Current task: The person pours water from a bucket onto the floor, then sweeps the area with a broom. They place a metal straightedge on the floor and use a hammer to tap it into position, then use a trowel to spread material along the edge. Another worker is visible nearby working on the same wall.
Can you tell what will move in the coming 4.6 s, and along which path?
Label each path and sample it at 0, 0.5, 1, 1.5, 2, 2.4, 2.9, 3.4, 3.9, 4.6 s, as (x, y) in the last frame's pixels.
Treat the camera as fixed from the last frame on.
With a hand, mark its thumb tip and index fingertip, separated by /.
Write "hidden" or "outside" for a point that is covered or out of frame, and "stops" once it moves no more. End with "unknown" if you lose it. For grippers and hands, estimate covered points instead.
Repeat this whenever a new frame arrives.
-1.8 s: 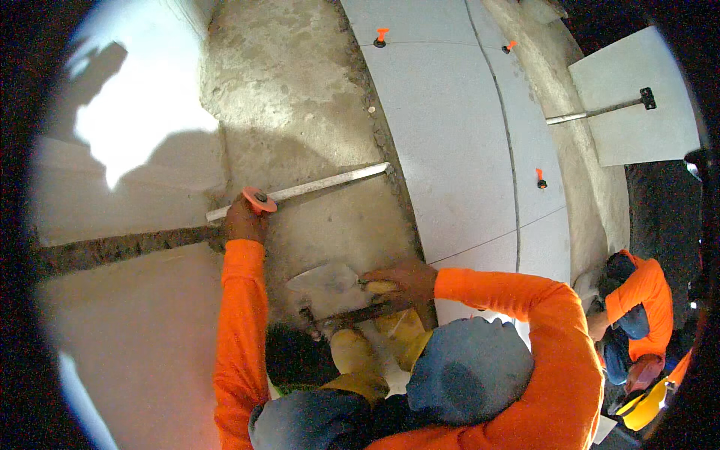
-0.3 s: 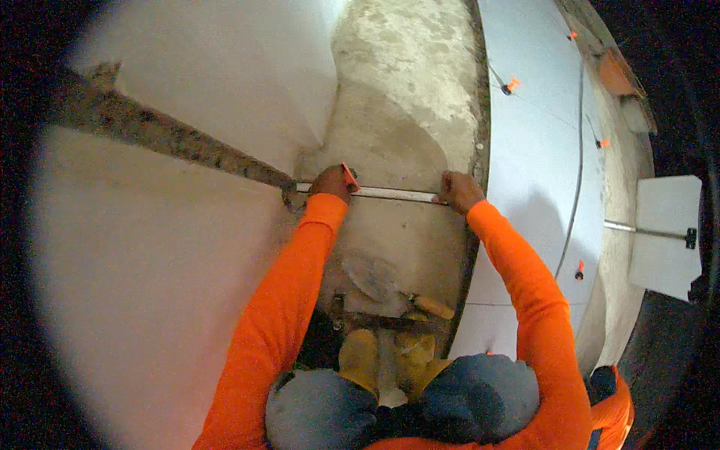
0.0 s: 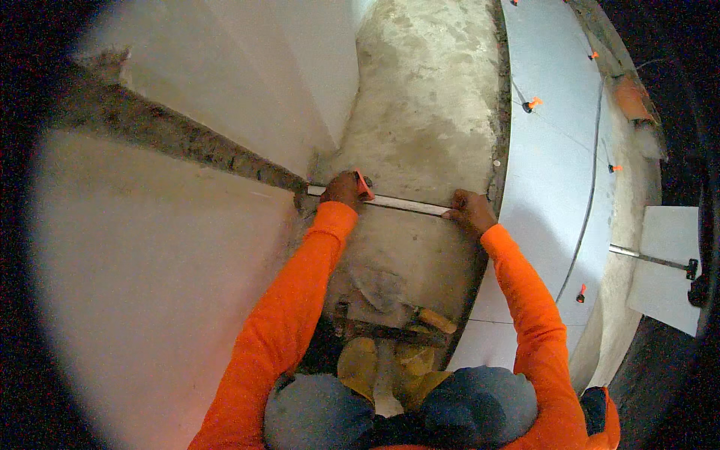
steel trowel with wooden handle: (396, 301) (396, 301) (396, 301) (390, 305) (526, 263) (494, 305) (528, 154) (541, 124) (502, 255) (533, 103)
chisel with orange hand guard: (362, 186) (363, 188) (353, 188) (338, 187) (352, 186) (360, 186) (361, 189) (363, 193) stops
white conduit pipe: (388, 202) (391, 203) (389, 206) (402, 214) stops
left hand: (360, 191)/(359, 189) (362, 196)/(355, 187) (358, 194)/(349, 195) (345, 194)/(336, 189) (357, 194)/(347, 186) (367, 202)/(356, 189) (368, 202)/(357, 184) (368, 206)/(360, 194) (368, 207)/(359, 193) (373, 211)/(361, 199)
right hand: (445, 214)/(460, 207) (446, 213)/(462, 207) (440, 219)/(450, 214) (398, 328)/(407, 311) (530, 311)/(541, 301) (515, 318)/(519, 304) (553, 173)/(550, 162) (558, 145)/(564, 135) (532, 254)/(538, 246) (550, 107)/(548, 104)

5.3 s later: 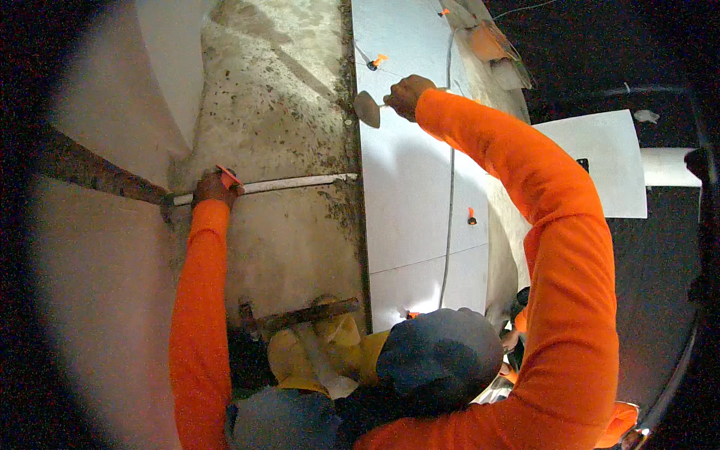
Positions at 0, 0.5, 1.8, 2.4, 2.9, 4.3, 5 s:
steel trowel with wooden handle: (376, 107) (386, 152) (380, 105) (350, 279) (333, 257) (304, 110) (311, 73)
chisel with orange hand guard: (228, 179) (230, 175) (225, 177) (209, 185) (209, 184) (204, 199) (214, 203)
left hand: (239, 189)/(227, 180) (238, 185)/(228, 176) (235, 190)/(224, 183) (225, 199)/(212, 188) (222, 195)/(210, 190) (222, 207)/(202, 202) (228, 201)/(213, 205)
right hand: (395, 106)/(397, 106) (409, 151)/(409, 153) (394, 139)/(398, 136) (362, 295)/(357, 308) (343, 272)/(336, 287) (301, 115)/(292, 135) (301, 87)/(309, 88)

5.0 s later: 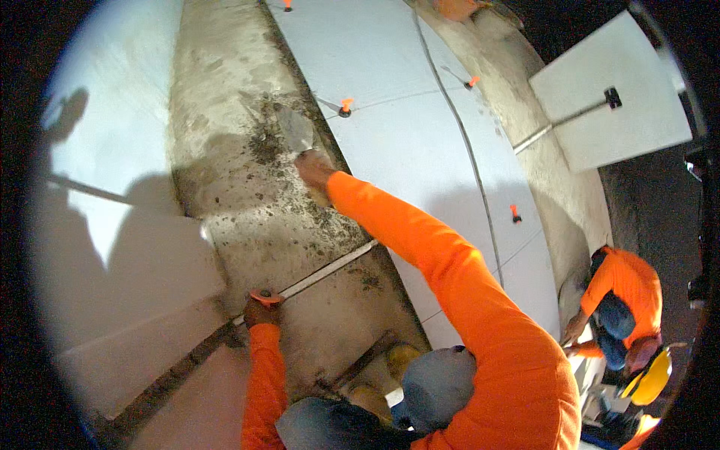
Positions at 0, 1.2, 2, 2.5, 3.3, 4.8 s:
steel trowel with wooden handle: (299, 137) (326, 169) (301, 219) stops
orange and black tile leveling clip: (345, 108) (345, 108) (344, 115) (345, 115) (343, 114) (355, 123)
right hand: (294, 161)/(302, 157) (356, 192)/(354, 177) (348, 114)/(346, 112) (352, 118)/(351, 111) (350, 116)/(343, 111) (347, 119)/(352, 122)

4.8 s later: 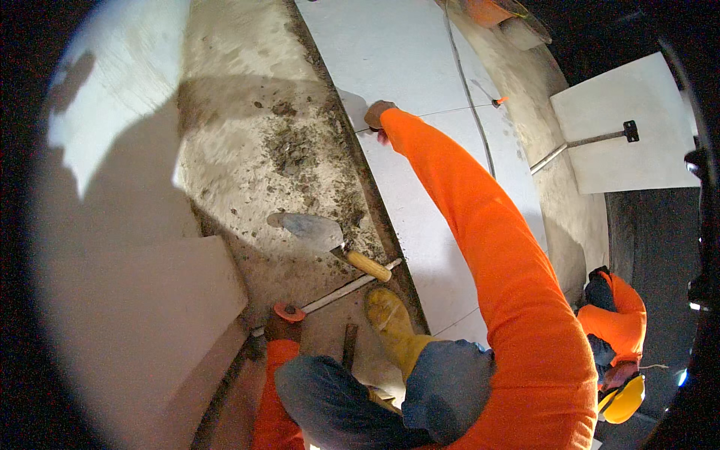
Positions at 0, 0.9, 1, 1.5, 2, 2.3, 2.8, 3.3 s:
left hand: (300, 311)/(292, 314) (298, 312)/(294, 315) (301, 314)/(296, 315) (301, 310)/(295, 315) (301, 311)/(291, 315) (302, 308)/(291, 310) (302, 309)/(293, 314) (311, 347)/(295, 337)
right hand: (372, 128)/(376, 131) (377, 126)/(381, 123) (376, 124)/(380, 122) (380, 123)/(381, 121) (372, 125)/(384, 122) (371, 125)/(385, 121) (370, 124)/(382, 114) (477, 292)/(476, 266)

